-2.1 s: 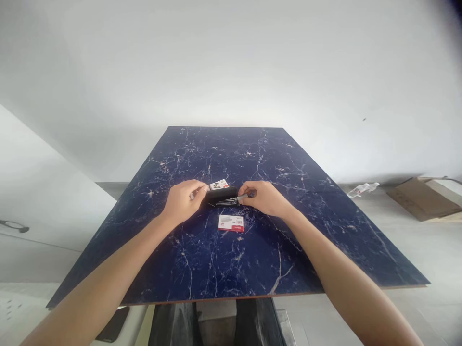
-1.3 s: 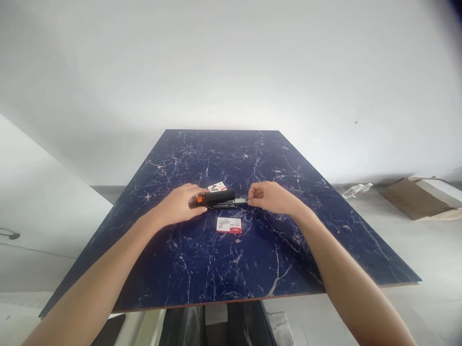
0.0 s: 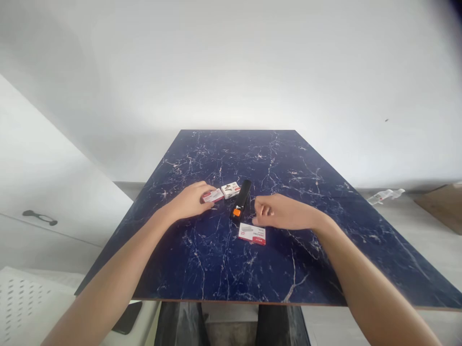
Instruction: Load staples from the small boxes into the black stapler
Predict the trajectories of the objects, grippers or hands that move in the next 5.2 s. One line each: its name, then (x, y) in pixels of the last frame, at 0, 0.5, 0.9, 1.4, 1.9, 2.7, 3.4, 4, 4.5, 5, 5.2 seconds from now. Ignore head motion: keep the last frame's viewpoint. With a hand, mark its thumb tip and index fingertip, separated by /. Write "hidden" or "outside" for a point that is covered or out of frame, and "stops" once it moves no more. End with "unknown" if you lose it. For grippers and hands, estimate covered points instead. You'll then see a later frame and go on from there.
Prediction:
black stapler: (242, 200) (242, 200) (242, 200) (242, 200) (243, 201) (241, 199) (244, 195) (269, 186) (302, 174) (351, 174) (355, 174)
red and white staple box: (252, 234) (251, 248) (212, 245) (207, 214) (229, 208) (229, 207) (231, 204) (257, 194) (289, 186) (337, 187) (344, 188)
red and white staple box: (212, 196) (221, 210) (211, 214) (211, 222) (226, 218) (227, 217) (230, 213) (254, 202) (287, 194) (335, 193) (344, 197)
small white box with dark print: (230, 189) (230, 189) (230, 189) (230, 189) (232, 187) (231, 189) (231, 186) (249, 179) (281, 173) (329, 174) (335, 174)
left hand: (215, 204)/(218, 191) (221, 226)/(227, 202) (209, 217)/(217, 198) (210, 229)/(225, 197) (227, 211)/(231, 187) (232, 222)/(236, 191) (235, 224)/(238, 190) (259, 212)/(256, 177) (296, 202)/(288, 171) (352, 205)/(336, 169) (346, 203)/(333, 167)
right hand: (256, 220)/(260, 217) (263, 266)/(237, 233) (216, 255)/(233, 231) (250, 181)/(253, 179) (240, 205)/(248, 174) (242, 207)/(245, 177) (241, 213)/(245, 179) (271, 194)/(269, 176) (301, 181)/(301, 170) (348, 181)/(350, 171) (362, 170)/(368, 163)

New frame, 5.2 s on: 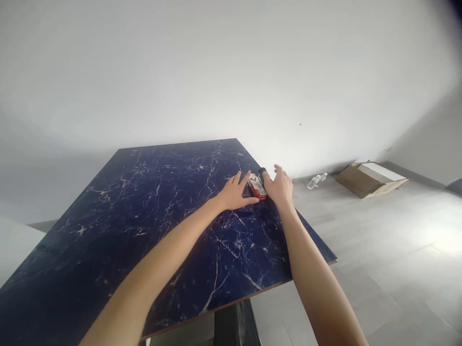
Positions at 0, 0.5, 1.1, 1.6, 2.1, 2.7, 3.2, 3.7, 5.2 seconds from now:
black stapler: (263, 177) (264, 186) (264, 186) (264, 186) (264, 186) (260, 179) (197, 185) (93, 209) (103, 210)
red and white staple box: (258, 189) (256, 194) (256, 194) (256, 194) (256, 194) (254, 192) (193, 199) hidden hidden
red and white staple box: (259, 197) (256, 200) (256, 200) (256, 200) (256, 200) (253, 199) (192, 207) hidden hidden
small white box with dark print: (253, 179) (250, 182) (250, 182) (250, 182) (250, 182) (250, 181) (191, 186) (96, 200) (97, 201)
left hand: (258, 203)/(249, 173) (179, 219)/(184, 211) (183, 225)/(187, 211) (182, 226)/(184, 205) (182, 223)/(186, 208) (118, 212)/(126, 203) (118, 214)/(125, 206) (91, 209)/(104, 207) (107, 217)/(108, 208)
right hand: (267, 173)/(273, 166) (209, 206)/(205, 203) (187, 219)/(185, 212) (181, 234)/(178, 204) (181, 230)/(176, 207) (256, 181)/(269, 173) (201, 192)/(206, 182) (107, 204)/(118, 198) (147, 200)/(143, 198)

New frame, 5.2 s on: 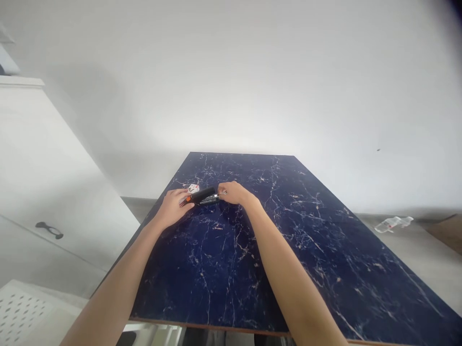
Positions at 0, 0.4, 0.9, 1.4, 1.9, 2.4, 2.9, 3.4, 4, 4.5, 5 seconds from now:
red and white staple box: hidden hidden hidden (176, 192) (205, 207) (204, 209) (208, 206) (212, 202) (214, 199) (201, 194) (201, 194)
left hand: (193, 203)/(192, 196) (195, 205)/(192, 196) (194, 202)/(189, 197) (180, 198)/(177, 195) (206, 209)/(205, 202) (233, 237)/(238, 221) (207, 209)/(201, 210) (209, 209)/(208, 202) (207, 197)/(207, 194) (198, 194)/(198, 189) (197, 194)/(197, 189)
right hand: (222, 196)/(218, 194) (230, 191)/(228, 192) (211, 199)/(208, 196) (214, 201)/(213, 195) (218, 194)/(218, 192) (237, 241)/(229, 208) (231, 206)/(229, 201) (220, 200)/(218, 195) (217, 198)/(221, 192) (225, 194)/(224, 192) (223, 198)/(222, 198)

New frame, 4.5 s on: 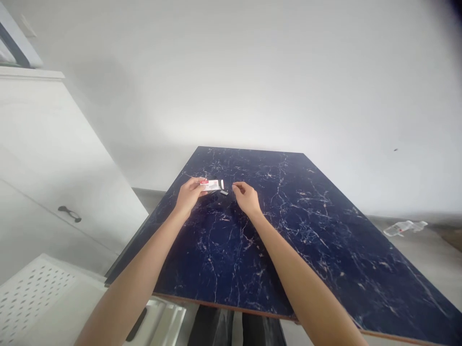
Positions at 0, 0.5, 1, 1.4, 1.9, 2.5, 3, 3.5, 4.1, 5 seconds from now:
red and white staple box: (210, 185) (209, 186) (217, 188) (218, 190) (220, 188) (220, 186) (221, 188) (219, 188) (209, 199) (211, 198)
left hand: (207, 186)/(206, 181) (205, 186)/(205, 181) (213, 189)/(211, 183) (214, 189)/(212, 183) (217, 189)/(213, 184) (216, 189)/(213, 183) (219, 191)/(216, 185) (217, 190)/(215, 185) (191, 187)/(193, 183) (249, 229)/(255, 213)
right hand: (232, 187)/(231, 186) (229, 192)/(228, 191) (231, 185)/(229, 187) (233, 185)/(231, 188) (233, 183)/(234, 185) (231, 187)/(228, 180) (231, 186)/(229, 186) (226, 189)/(223, 186) (214, 201)/(219, 189) (247, 234)/(244, 200)

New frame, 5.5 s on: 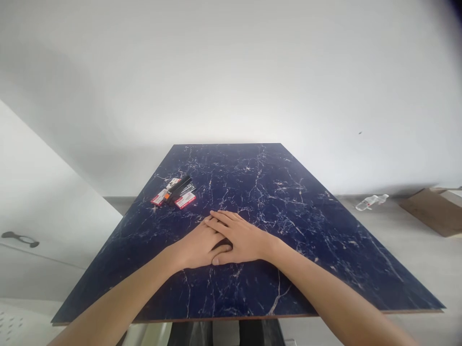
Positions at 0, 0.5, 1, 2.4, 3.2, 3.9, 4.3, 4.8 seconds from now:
black stapler: (178, 190) (179, 186) (219, 205) (215, 220) stops
red and white staple box: (185, 200) (185, 198) (215, 222) (217, 223) (218, 203) (219, 206) (219, 207) (217, 203)
small white box with dark print: (173, 184) (172, 182) (220, 195) stops
left hand: (230, 247)/(239, 239) (181, 193)/(171, 177) (218, 210)/(220, 203) (204, 201)/(210, 196) (210, 205)/(215, 197) (211, 203)/(218, 201) (211, 204)/(218, 201) (209, 201)/(215, 197)
right hand: (216, 266)/(204, 219) (222, 227)/(215, 205) (232, 210)/(230, 200) (229, 228)/(227, 218) (234, 203)/(233, 195) (235, 210)/(229, 207) (234, 212)/(230, 210) (245, 196)/(244, 192)

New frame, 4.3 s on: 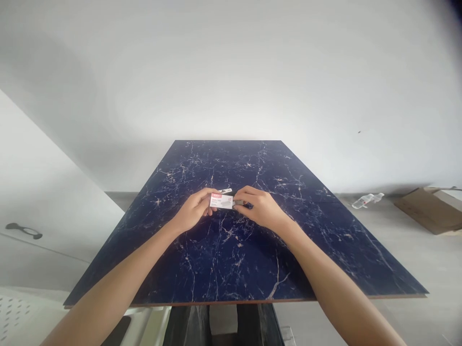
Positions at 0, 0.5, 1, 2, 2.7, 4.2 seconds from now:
black stapler: (227, 210) (227, 210) (227, 210) (227, 210) (227, 210) (223, 199)
red and white staple box: (222, 201) (220, 197) (220, 195) (234, 219) (232, 226) (232, 226)
left hand: (214, 197)/(221, 195) (213, 194)/(218, 191) (212, 193)/(217, 189) (232, 229)/(229, 218) (230, 203)/(238, 210) (216, 207)/(217, 195)
right hand: (237, 206)/(233, 204) (247, 190)/(246, 186) (241, 189)/(241, 195) (252, 189)/(253, 194) (231, 207)/(221, 189) (247, 210)/(241, 205)

